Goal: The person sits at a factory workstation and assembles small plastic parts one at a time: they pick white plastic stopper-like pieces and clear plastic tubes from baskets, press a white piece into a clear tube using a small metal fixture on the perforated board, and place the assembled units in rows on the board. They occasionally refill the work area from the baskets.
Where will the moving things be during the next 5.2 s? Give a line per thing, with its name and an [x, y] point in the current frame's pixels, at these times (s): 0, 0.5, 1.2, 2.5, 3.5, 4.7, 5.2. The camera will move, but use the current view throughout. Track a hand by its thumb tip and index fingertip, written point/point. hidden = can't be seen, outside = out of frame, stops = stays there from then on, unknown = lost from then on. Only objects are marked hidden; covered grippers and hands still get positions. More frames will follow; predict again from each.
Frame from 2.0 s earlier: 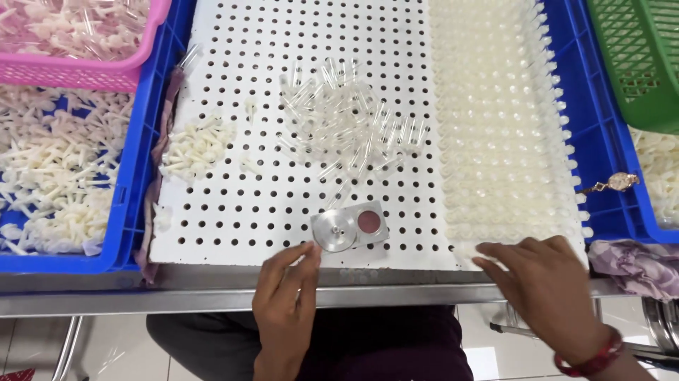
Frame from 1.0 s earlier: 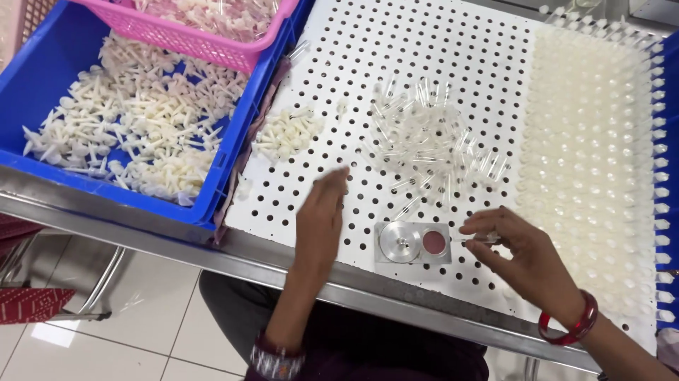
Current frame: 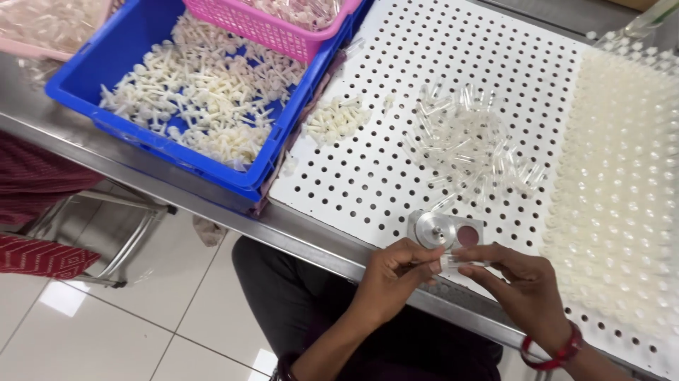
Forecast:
clear plastic tube: [458, 261] [508, 270] [540, 306] hidden hidden hidden hidden
white plastic stopper: [442, 261] [479, 269] [509, 300] hidden hidden hidden hidden
clear plastic tube: hidden hidden hidden [523, 173] [501, 246] [525, 272] [611, 333]
white plastic stopper: hidden hidden hidden hidden [452, 256] [502, 270] [590, 325]
left hand: [437, 268]/[444, 254] [438, 296]/[466, 274] [378, 114]/[379, 83] [346, 236]/[359, 224] [448, 264]/[450, 247] [394, 147]/[389, 118] [370, 121]/[384, 107]
right hand: [468, 271]/[461, 255] [505, 276]/[503, 260] [535, 307]/[536, 300] [541, 191]/[535, 192] [501, 255]/[496, 237] [531, 272]/[521, 261] [608, 346]/[617, 332]

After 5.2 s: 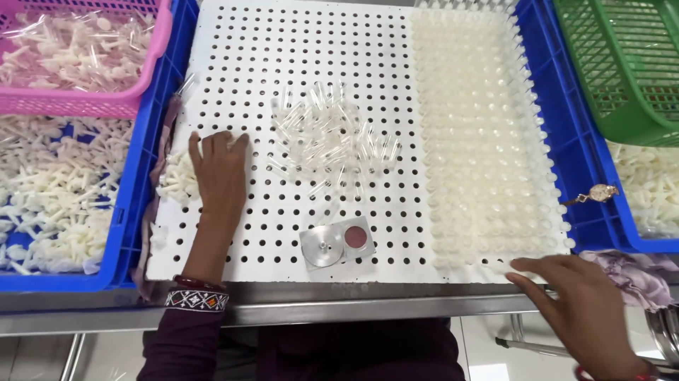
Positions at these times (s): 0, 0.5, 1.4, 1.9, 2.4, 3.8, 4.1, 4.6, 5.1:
handful of white stoppers: hidden [221, 200] [312, 292] [321, 289] [293, 316] [283, 343] [282, 352] [307, 310] [371, 312]
clear plastic tube: hidden hidden [346, 231] [381, 264] [528, 267] hidden hidden hidden hidden
white plastic stopper: hidden hidden [341, 265] [361, 270] [506, 269] hidden hidden hidden hidden
clear plastic tube: hidden hidden hidden hidden hidden [377, 221] [351, 230] [380, 250] [425, 282]
white plastic stopper: hidden hidden hidden hidden hidden [315, 302] [317, 310] [341, 274] [405, 287]
left hand: [236, 155]/[244, 136] [198, 191]/[204, 171] [339, 274]/[342, 260] [351, 278]/[357, 265] [271, 294]/[297, 269] [310, 310]/[310, 297] [311, 318]/[312, 306] [338, 286]/[334, 269] [404, 296]/[406, 286]
right hand: [514, 282]/[519, 265] [406, 178]/[402, 169] [367, 249]/[350, 224] [383, 276]/[377, 254] [511, 275]/[518, 259] [383, 232]/[375, 211] [362, 238]/[343, 221] [388, 252]/[379, 242] [430, 283]/[422, 273]

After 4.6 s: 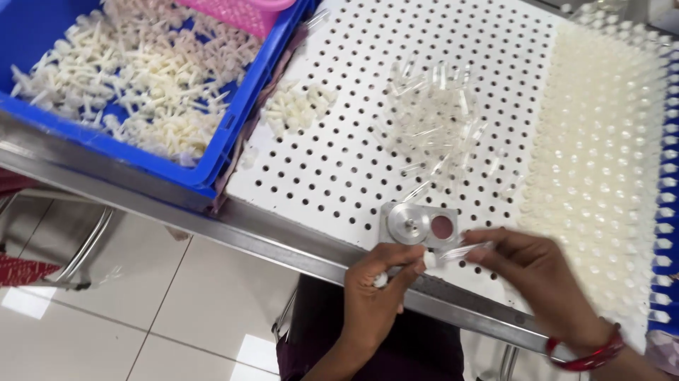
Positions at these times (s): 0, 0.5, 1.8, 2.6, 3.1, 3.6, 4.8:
metal fixture with red disc: [419, 225] [419, 225] [419, 225] [419, 225] [419, 225] [434, 227] [439, 215]
handful of white stoppers: [381, 279] [436, 307] hidden hidden hidden hidden hidden
clear plastic tube: [465, 252] [490, 301] hidden hidden hidden hidden hidden
white plastic stopper: [429, 259] [478, 298] hidden hidden hidden hidden hidden
clear plastic tube: hidden hidden [505, 209] [478, 248] [474, 262] [640, 355] hidden
white plastic stopper: hidden hidden [375, 238] [426, 262] [457, 259] hidden hidden
left hand: [421, 269]/[422, 252] [474, 305]/[479, 297] [366, 258]/[378, 241] [416, 273]/[420, 262] [447, 261]/[456, 248] [414, 262]/[412, 189] [345, 149]/[337, 120]
right hand: [476, 258]/[464, 245] [498, 304]/[488, 292] [498, 225]/[501, 191] [478, 266]/[482, 240] [486, 272]/[489, 251] [595, 360]/[602, 338] [482, 229]/[483, 210]

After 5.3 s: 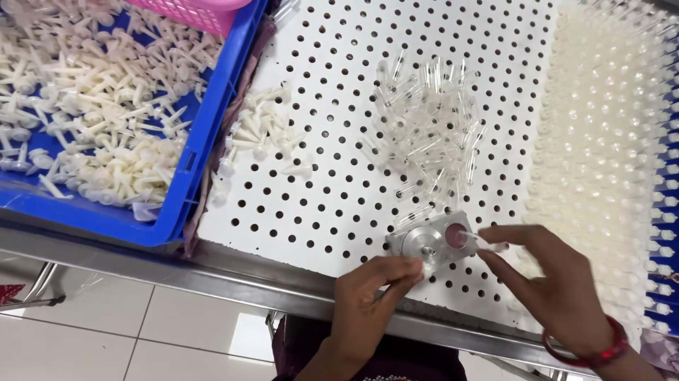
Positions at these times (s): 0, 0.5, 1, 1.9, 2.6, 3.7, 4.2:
metal fixture with red disc: [434, 241] [434, 241] [434, 241] [434, 241] [434, 241] [402, 216] [411, 220]
clear plastic tube: [481, 240] [463, 272] hidden hidden hidden hidden hidden
white plastic stopper: [424, 269] [448, 274] hidden hidden hidden hidden hidden
clear plastic tube: hidden hidden hidden [521, 186] [477, 243] hidden hidden
white plastic stopper: hidden hidden hidden [308, 148] [438, 255] hidden hidden
left hand: [417, 280]/[421, 267] [439, 286]/[445, 277] [323, 177]/[302, 140] [301, 166]/[304, 151] [427, 265]/[431, 248] [416, 259]/[402, 202] [391, 244]/[360, 187]
right hand: [485, 261]/[486, 233] [478, 277]/[468, 263] [630, 334]/[645, 327] [508, 200]/[521, 166] [487, 253]/[481, 226] [635, 325]/[651, 313] [526, 167]/[532, 157]

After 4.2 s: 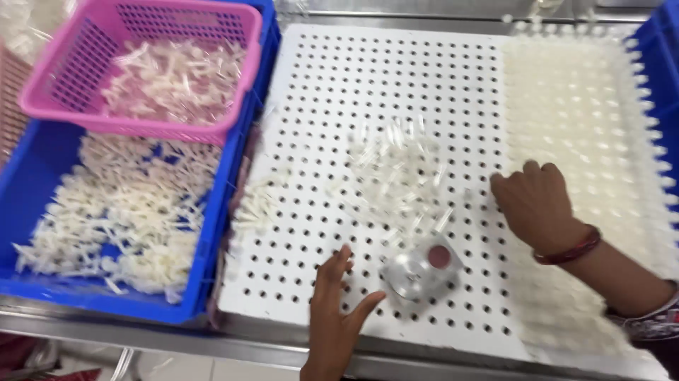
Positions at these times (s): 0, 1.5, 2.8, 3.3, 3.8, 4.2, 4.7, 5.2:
clear plastic tube: hidden [431, 269] [434, 23] [409, 19] [386, 20] stops
white plastic stopper: hidden [416, 276] [419, 33] [397, 30] [384, 35] stops
left hand: [379, 297]/[339, 249] [411, 284]/[415, 273] [289, 205]/[290, 183] [283, 195]/[282, 176] [279, 193]/[255, 173] [308, 246]/[312, 229] [342, 292]/[347, 269] [400, 283]/[398, 266]
right hand: [502, 197]/[505, 186] [445, 277]/[435, 254] [427, 27]/[433, 20] [404, 26]/[408, 19] [381, 72]/[373, 67] [367, 131]/[352, 122] [440, 246]/[434, 222] [448, 250]/[438, 232]

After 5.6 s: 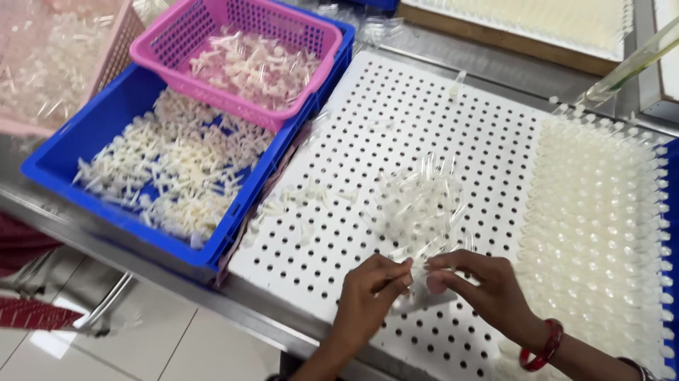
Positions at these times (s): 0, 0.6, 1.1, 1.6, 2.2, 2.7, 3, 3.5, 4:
clear plastic tube: [428, 260] [445, 150] [456, 85] stops
white plastic stopper: [411, 266] [435, 173] [455, 96] stops
clear plastic tube: hidden hidden [408, 178] [435, 265] [436, 280] [481, 87] [479, 87] stops
white plastic stopper: hidden hidden hidden [386, 275] [422, 287] [469, 93] [468, 96] stops
clear plastic tube: hidden hidden hidden hidden hidden hidden hidden [448, 226] [429, 272]
left hand: [407, 280]/[412, 265] [341, 217]/[336, 198] [318, 260]/[334, 233] [381, 294]/[387, 279] [412, 290]/[419, 278] [344, 209]/[342, 188] [338, 212]/[344, 194] [335, 290]/[338, 284] [382, 316]/[385, 306]
right hand: [441, 276]/[434, 264] [460, 86]/[468, 82] [400, 182]/[396, 173] [449, 296]/[435, 267] [450, 295]/[444, 276] [474, 92]/[479, 87] [437, 114]/[436, 105] [444, 232]/[435, 223] [442, 293]/[428, 270]

